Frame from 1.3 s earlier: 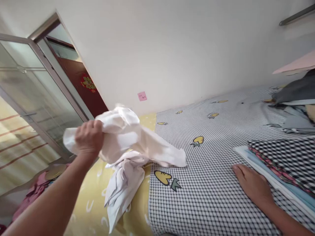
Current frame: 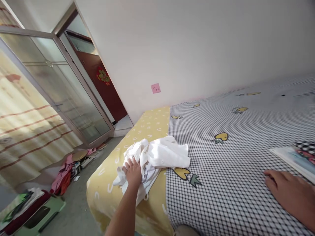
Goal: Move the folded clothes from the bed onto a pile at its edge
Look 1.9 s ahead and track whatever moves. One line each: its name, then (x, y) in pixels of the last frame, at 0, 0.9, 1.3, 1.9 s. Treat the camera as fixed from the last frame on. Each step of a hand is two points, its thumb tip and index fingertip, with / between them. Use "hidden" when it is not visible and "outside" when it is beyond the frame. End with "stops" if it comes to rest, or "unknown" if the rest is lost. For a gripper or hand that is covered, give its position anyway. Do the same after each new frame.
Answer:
white shirt: (150, 157) (135, 158) (134, 159) (133, 157)
left hand: (138, 163)/(134, 159) (158, 163)/(162, 160) (154, 159)/(157, 155) (153, 160)/(156, 156)

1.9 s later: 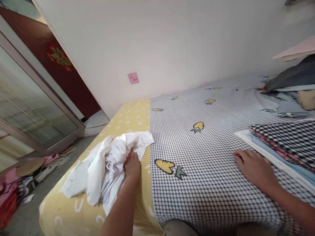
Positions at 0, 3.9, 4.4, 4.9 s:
pink patterned garment with black trim: (281, 150) outside outside outside
right hand: (237, 155)/(235, 155) outside (268, 138)/(276, 139) (258, 156)/(257, 149)

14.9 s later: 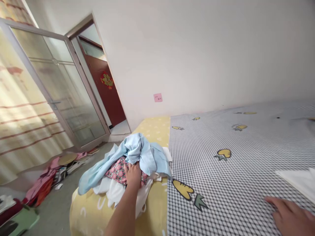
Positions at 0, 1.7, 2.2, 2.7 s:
light blue shirt: (133, 154) (235, 146) stops
right hand: (273, 210)/(263, 203) outside outside outside

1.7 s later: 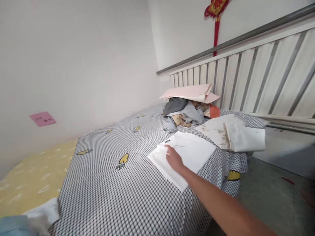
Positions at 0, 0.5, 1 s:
right hand: (168, 157)/(164, 148) (173, 156)/(174, 151) (178, 159)/(180, 155)

